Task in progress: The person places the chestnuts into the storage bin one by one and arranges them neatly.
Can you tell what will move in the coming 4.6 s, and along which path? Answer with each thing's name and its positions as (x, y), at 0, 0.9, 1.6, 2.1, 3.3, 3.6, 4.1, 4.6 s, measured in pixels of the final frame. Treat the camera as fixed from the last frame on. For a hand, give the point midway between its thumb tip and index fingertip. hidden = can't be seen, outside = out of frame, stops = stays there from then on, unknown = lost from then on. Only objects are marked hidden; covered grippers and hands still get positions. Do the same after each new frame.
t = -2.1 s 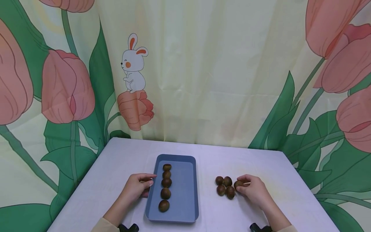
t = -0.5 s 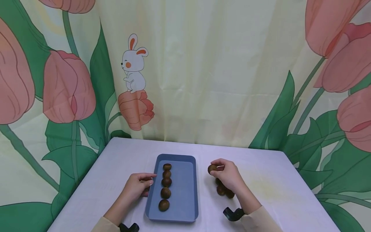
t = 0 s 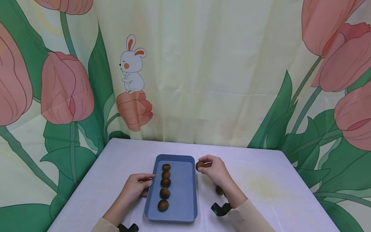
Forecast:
brown chestnut: (200, 166) (180, 163) (177, 166) stops
right hand: (200, 166) (180, 163) (176, 165) (177, 166) (190, 165) (194, 166) (204, 170) (214, 173)

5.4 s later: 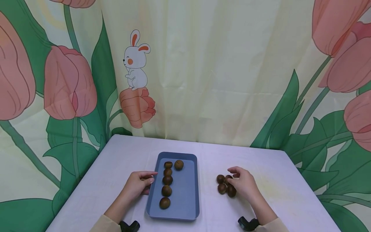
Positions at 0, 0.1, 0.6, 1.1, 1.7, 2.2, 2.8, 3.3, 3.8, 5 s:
brown chestnut: (229, 180) (229, 180) (230, 180) (230, 178) (225, 170) (214, 167) (199, 164) (189, 165) (184, 167) (180, 174)
right hand: (231, 176) (231, 177) (230, 179) (230, 177) (226, 170) (214, 166) (199, 164) (189, 164) (182, 166) (180, 175)

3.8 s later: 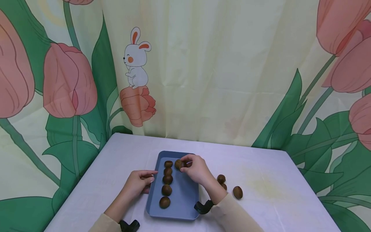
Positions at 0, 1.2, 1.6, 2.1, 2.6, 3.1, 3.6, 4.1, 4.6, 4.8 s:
brown chestnut: (184, 167) (180, 174) stops
right hand: (182, 166) (180, 174) (181, 173) (184, 170) (192, 170) (205, 172) (221, 176) (235, 181) (238, 190) (236, 193)

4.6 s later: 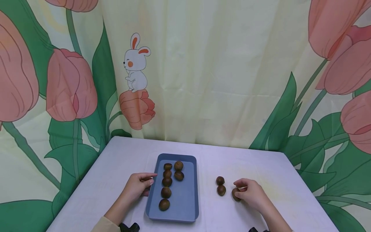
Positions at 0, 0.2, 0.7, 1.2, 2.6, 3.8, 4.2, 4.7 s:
brown chestnut: (237, 194) (236, 195) (231, 192) (225, 188) (200, 178) (181, 182) stops
right hand: (236, 190) (235, 193) (231, 192) (225, 188) (199, 178) (181, 183) (180, 184) (178, 185)

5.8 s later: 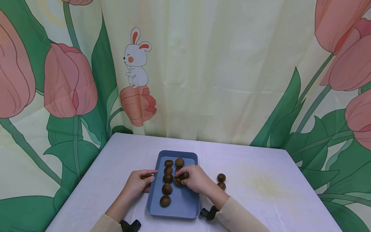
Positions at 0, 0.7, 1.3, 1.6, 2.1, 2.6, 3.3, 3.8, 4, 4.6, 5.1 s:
right hand: (180, 181) (184, 178) (192, 177) (198, 177) (207, 177) (217, 177) (226, 177) (223, 178) (223, 177) (221, 176) (216, 176)

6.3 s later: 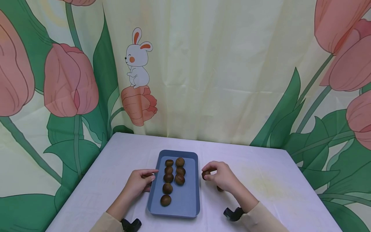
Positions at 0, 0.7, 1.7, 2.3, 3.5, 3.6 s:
brown chestnut: (206, 175) (190, 181) (180, 190) stops
right hand: (205, 176) (188, 182) (178, 192) (178, 194) (188, 187) (189, 186)

